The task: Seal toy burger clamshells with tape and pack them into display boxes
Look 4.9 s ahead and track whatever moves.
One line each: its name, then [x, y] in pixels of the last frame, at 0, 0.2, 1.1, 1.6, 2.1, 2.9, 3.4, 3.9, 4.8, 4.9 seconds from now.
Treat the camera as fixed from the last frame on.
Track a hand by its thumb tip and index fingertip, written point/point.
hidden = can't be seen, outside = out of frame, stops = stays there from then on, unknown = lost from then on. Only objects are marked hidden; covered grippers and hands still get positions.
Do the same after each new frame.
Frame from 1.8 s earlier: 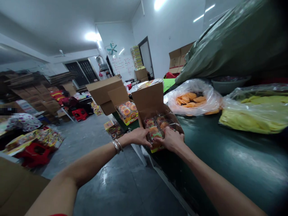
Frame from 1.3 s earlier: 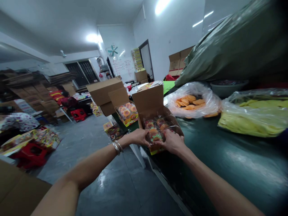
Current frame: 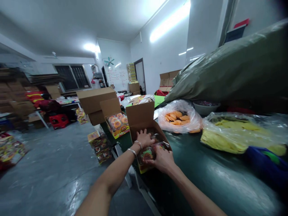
toy burger in clear clamshell: hidden hidden hidden [225, 209] [165, 158] [148, 129] hidden hidden [153, 126] [153, 126]
left hand: [153, 140]/[150, 135] [148, 139]/[146, 135] [159, 137]/[160, 133] [211, 198]/[209, 181] [165, 155]/[165, 145] [150, 130]/[148, 125] unknown

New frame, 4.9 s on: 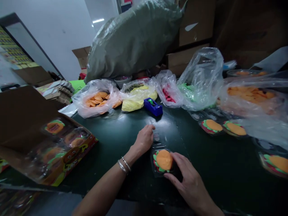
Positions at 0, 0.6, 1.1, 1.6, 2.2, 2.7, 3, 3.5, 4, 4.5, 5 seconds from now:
toy burger in clear clamshell: [163, 161] [162, 163] [168, 159] [166, 165] [166, 163] [166, 165] [166, 166] [166, 162] [168, 171] [173, 181] outside
left hand: [151, 133]/[156, 130] [153, 135]/[158, 133] [157, 159]/[166, 149] [163, 172]/[166, 157] [163, 182]/[173, 170] [158, 179]/[161, 151] [159, 179]/[162, 153] [157, 178]/[163, 154] [167, 159]/[165, 158] [164, 166]/[163, 168] outside
right hand: [169, 171]/[170, 153] [162, 170]/[156, 154] [163, 169]/[172, 144] [169, 169]/[166, 160] [173, 182]/[164, 149] [173, 181]/[167, 153] [173, 180]/[166, 153] [172, 176]/[166, 153] [173, 178]/[170, 160] [187, 174]/[183, 166] outside

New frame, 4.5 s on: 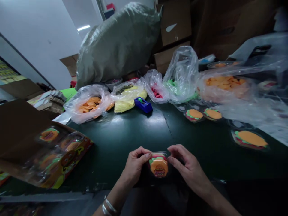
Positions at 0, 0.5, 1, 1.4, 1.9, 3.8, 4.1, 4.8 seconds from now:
toy burger in clear clamshell: [159, 166] outside outside outside [157, 199] hidden [132, 145] [128, 146]
left hand: [151, 155]/[151, 157] [154, 205]/[155, 210] outside outside [148, 182]/[149, 185] unknown
right hand: [169, 157]/[167, 152] [172, 203]/[175, 215] [186, 210]/[189, 210] [193, 215]/[193, 212] [170, 187]/[171, 188] [144, 102]/[145, 103] [146, 105]/[147, 105] [144, 133]/[148, 137]

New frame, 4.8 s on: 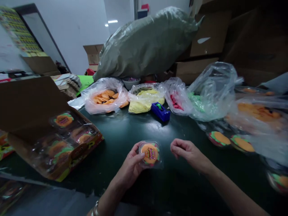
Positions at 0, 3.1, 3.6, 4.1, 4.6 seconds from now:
toy burger in clear clamshell: [150, 154] hidden hidden [44, 133] [44, 133]
toy burger in clear clamshell: [279, 182] [279, 182] [267, 188] [163, 169] [164, 168]
right hand: [170, 144]/[173, 150] outside outside [180, 190]/[180, 170] [179, 187]/[173, 178]

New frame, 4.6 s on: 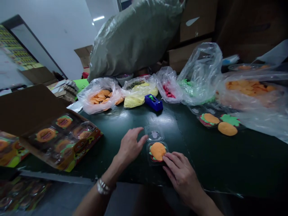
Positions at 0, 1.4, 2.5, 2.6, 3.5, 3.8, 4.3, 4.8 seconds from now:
toy burger in clear clamshell: [158, 152] [156, 155] [153, 156] [154, 156] [162, 162] [162, 169] [159, 200] [161, 212]
left hand: [148, 136]/[146, 130] [156, 169]/[159, 148] [149, 159]/[149, 141] [148, 148]/[149, 143] [153, 154]/[154, 158] [154, 159]/[156, 164] [152, 186]/[153, 192] [156, 190]/[152, 192]
right hand: [167, 165]/[161, 158] [166, 165]/[157, 147] [167, 166]/[157, 151] [167, 167]/[157, 151] [174, 160]/[172, 155] [170, 161]/[172, 167] [172, 186]/[174, 197] [176, 194]/[177, 201]

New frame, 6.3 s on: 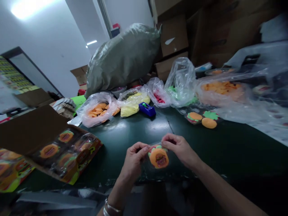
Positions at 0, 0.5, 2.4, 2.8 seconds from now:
toy burger in clear clamshell: [158, 157] [156, 148] hidden [140, 146]
left hand: [151, 148]/[149, 150] [144, 143]/[144, 145] unknown
right hand: [162, 143]/[164, 146] [167, 145]/[171, 158] [149, 107]/[150, 107] [149, 111]/[149, 111]

